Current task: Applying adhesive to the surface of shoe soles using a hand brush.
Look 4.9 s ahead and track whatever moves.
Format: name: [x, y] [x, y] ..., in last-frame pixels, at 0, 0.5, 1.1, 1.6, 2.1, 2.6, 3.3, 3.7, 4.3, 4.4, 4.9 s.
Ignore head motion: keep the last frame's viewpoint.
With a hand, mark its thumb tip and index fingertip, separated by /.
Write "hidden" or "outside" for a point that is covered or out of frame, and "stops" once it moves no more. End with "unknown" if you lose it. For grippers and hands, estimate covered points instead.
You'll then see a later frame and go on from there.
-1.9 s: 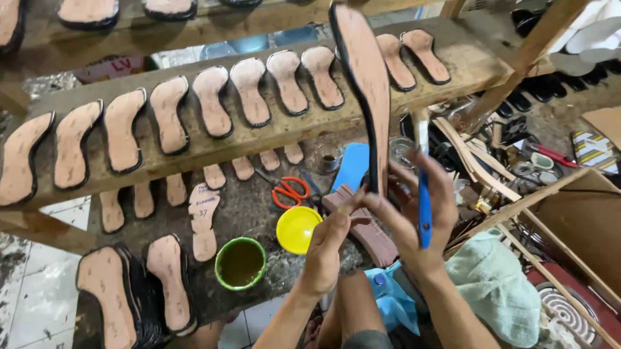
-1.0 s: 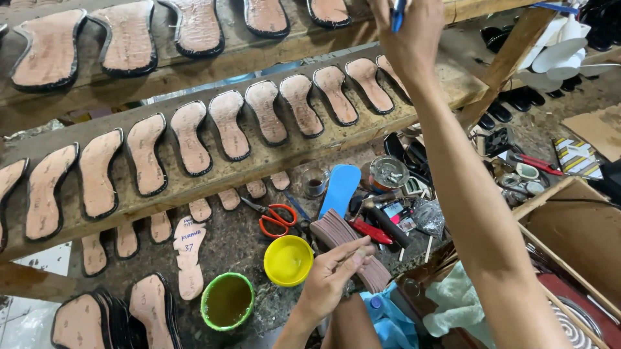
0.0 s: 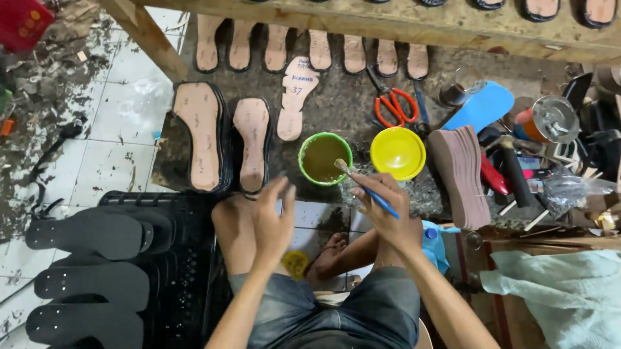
blue-handled glue brush: [369, 191] [346, 172] [363, 195] [388, 237] [394, 259] [370, 292] [356, 316] [355, 199] [373, 184] [368, 197] [383, 237]
tan black-edged shoe sole: [251, 142] [251, 129] [284, 251] [326, 278] [327, 286] [312, 265] [304, 234] [283, 237] [288, 256] [288, 255] [300, 281]
left hand: [294, 188]/[289, 177] [264, 152]/[244, 133] [272, 241]/[290, 233] [304, 282]/[320, 253] [306, 296]/[327, 269] [294, 272]/[308, 249] [283, 236]/[299, 209] [263, 227]/[278, 209] [270, 245]/[279, 224] [272, 248]/[281, 226] [278, 281]/[297, 257]
right hand: [353, 185]/[352, 174] [335, 169]/[334, 163] [361, 188]/[359, 194] [375, 234]/[374, 230] [368, 253]/[368, 248] [346, 289]/[346, 285] [341, 325]/[326, 309] [337, 199]/[337, 193] [365, 181]/[363, 186] [362, 197]/[364, 203] [360, 240]/[357, 234]

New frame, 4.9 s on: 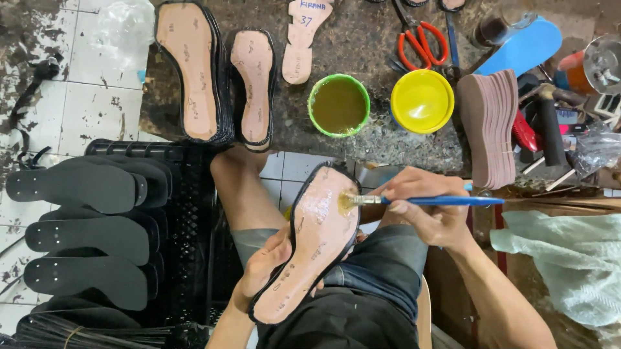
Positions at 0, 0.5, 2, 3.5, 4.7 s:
blue-handled glue brush: [419, 201] [418, 221] [337, 315] [401, 243] outside
tan black-edged shoe sole: [310, 242] [313, 228] [299, 189] [319, 202] outside
left hand: [289, 245]/[308, 218] [294, 230]/[313, 200] [284, 190]/[303, 163] [301, 206]/[319, 176] [585, 207]/[609, 187]
right hand: [391, 204]/[387, 197] [387, 227]/[382, 228] [323, 309]/[323, 297] [372, 245]/[367, 232] outside

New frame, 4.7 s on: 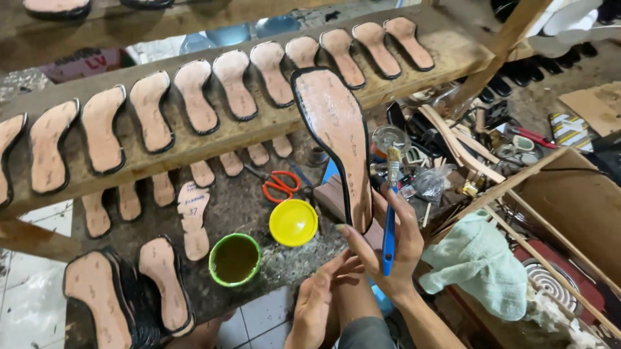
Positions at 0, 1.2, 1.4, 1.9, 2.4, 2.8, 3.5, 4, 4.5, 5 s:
blue-handled glue brush: [390, 211] outside [475, 8] [314, 237] [242, 263] [237, 267] [268, 277] [266, 320] [263, 331] [260, 329]
tan black-edged shoe sole: [340, 141] outside outside hidden hidden hidden hidden hidden hidden hidden
tan black-edged shoe sole: [165, 281] [165, 281] [165, 281] [165, 281] [165, 281] [161, 272] outside outside outside outside
left hand: [324, 272]/[348, 248] [497, 126]/[498, 106] [458, 140]/[444, 115] [311, 264]/[310, 243] [181, 293]/[167, 286] [172, 289]/[142, 286] outside outside outside outside/[215, 347]
right hand: [347, 231]/[390, 194] outside outside [306, 252]/[305, 225] [234, 270]/[229, 264] [223, 276]/[222, 271] [259, 279]/[261, 282] [247, 328]/[249, 320] [246, 343]/[245, 336] outside/[242, 344]

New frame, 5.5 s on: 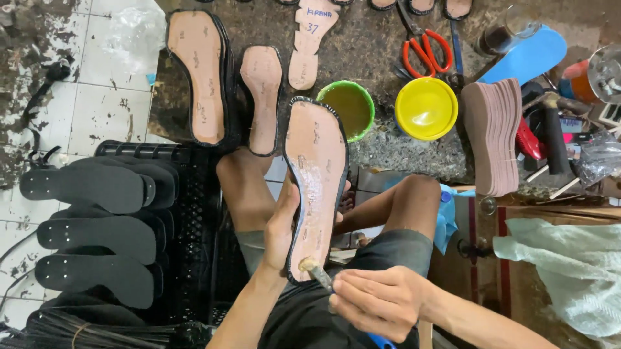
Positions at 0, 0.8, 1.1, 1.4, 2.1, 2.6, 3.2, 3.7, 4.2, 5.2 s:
blue-handled glue brush: [344, 299] [380, 263] [369, 129] [392, 136] [411, 195] [372, 283] [332, 304] [354, 305] [383, 251] [432, 22]
tan black-edged shoe sole: [315, 189] [307, 201] [294, 205] [292, 215] [310, 241] [309, 227] [298, 197] [309, 191] [322, 200] [424, 6]
left hand: [297, 190]/[316, 161] [292, 200]/[310, 177] [275, 190]/[302, 193] [277, 207]/[288, 188] [287, 242]/[312, 219] [285, 228]/[298, 204] [277, 192]/[296, 164] [289, 192]/[307, 162] [298, 201]/[314, 170] [311, 102]/[312, 89]
right hand: [334, 303]/[335, 296] [359, 257]/[347, 246] [358, 130]/[358, 125] [381, 128]/[380, 125] [386, 195]/[384, 189] [348, 272]/[343, 267] [316, 299]/[318, 288] [340, 301]/[324, 275] [355, 248]/[353, 234] [401, 27]/outside

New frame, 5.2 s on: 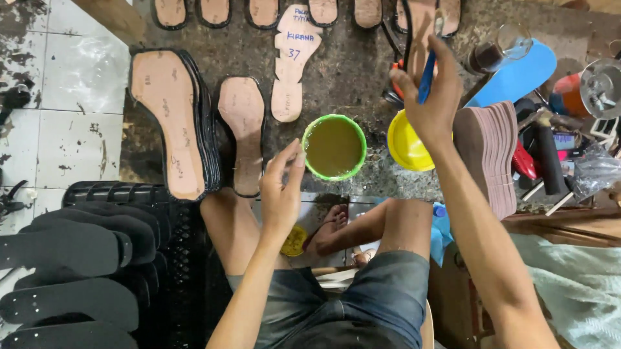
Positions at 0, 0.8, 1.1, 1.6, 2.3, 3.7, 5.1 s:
blue-handled glue brush: [429, 66] [457, 28] [414, 146] [396, 183] [444, 281] outside outside
tan black-edged shoe sole: [417, 44] [448, 19] [454, 30] stops
tan black-edged shoe sole: [244, 134] [244, 134] [242, 124] [254, 190] [316, 286] [306, 258] [301, 288]
left hand: [301, 159]/[300, 139] [312, 133]/[306, 118] [280, 154]/[262, 136] [298, 224]/[269, 201] [304, 317]/[318, 280] [289, 307]/[321, 270] [281, 336]/[305, 297]
right hand: [394, 71]/[429, 39] [442, 20]/[462, 10] [389, 138]/[393, 124] [371, 183]/[372, 177] [430, 284]/[424, 275] outside outside

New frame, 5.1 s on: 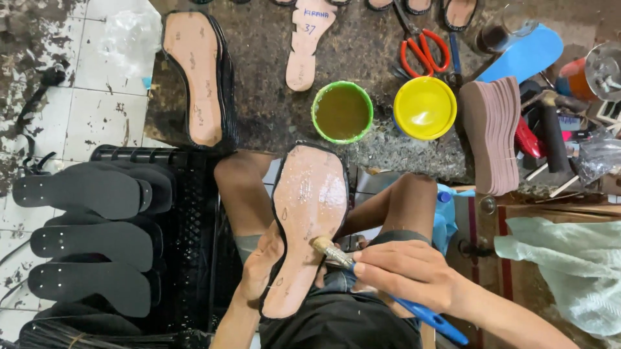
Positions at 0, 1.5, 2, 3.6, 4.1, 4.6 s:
blue-handled glue brush: [390, 291] [344, 286] [367, 294] outside [427, 49] [383, 114]
tan black-edged shoe sole: [304, 230] [302, 195] [312, 193] outside stops
left hand: [283, 241]/[306, 217] [276, 183]/[323, 178] [290, 196]/[311, 163] [370, 145]/[374, 138] [339, 143]/[338, 129] [221, 75]/[198, 63]
right hand: [386, 285]/[362, 259] [335, 285]/[334, 280] [346, 282]/[338, 267] outside [408, 41]/[411, 26] [360, 109]/[361, 103]

